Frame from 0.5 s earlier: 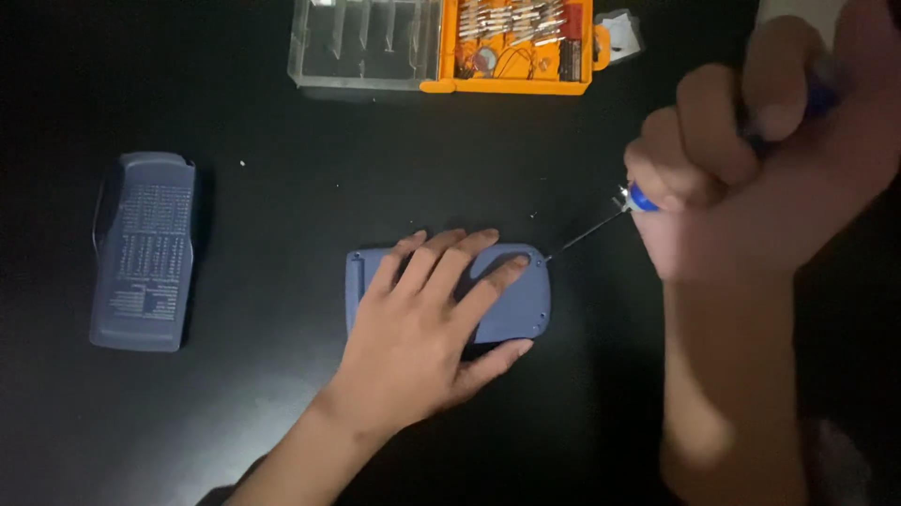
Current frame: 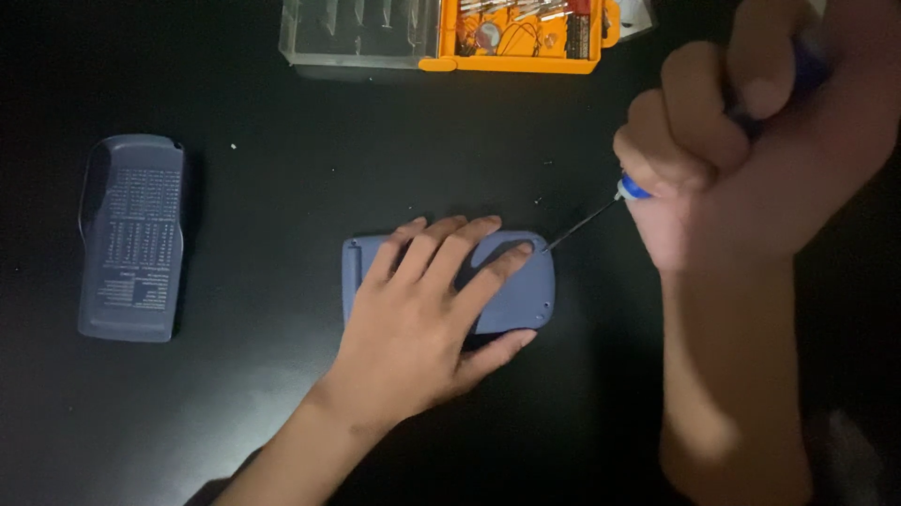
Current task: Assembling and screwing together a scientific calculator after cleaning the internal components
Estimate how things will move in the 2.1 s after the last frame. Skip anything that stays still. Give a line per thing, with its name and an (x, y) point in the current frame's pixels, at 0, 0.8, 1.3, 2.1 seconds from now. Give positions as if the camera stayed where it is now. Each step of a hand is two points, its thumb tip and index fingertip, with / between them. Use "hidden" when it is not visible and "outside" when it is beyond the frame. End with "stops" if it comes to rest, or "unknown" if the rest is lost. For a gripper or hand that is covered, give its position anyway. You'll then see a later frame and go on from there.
blue-handled screwdriver: (679, 157) (637, 169) (614, 178) (607, 181)
blue-gray scientific calculator body: (449, 284) (449, 284) (448, 281) (433, 311)
left hand: (531, 335)/(522, 251) (532, 331)/(521, 253) (532, 330)/(520, 251) (523, 355)/(485, 239)
right hand: (854, 7)/(757, 112) (707, 38)/(656, 147) unknown

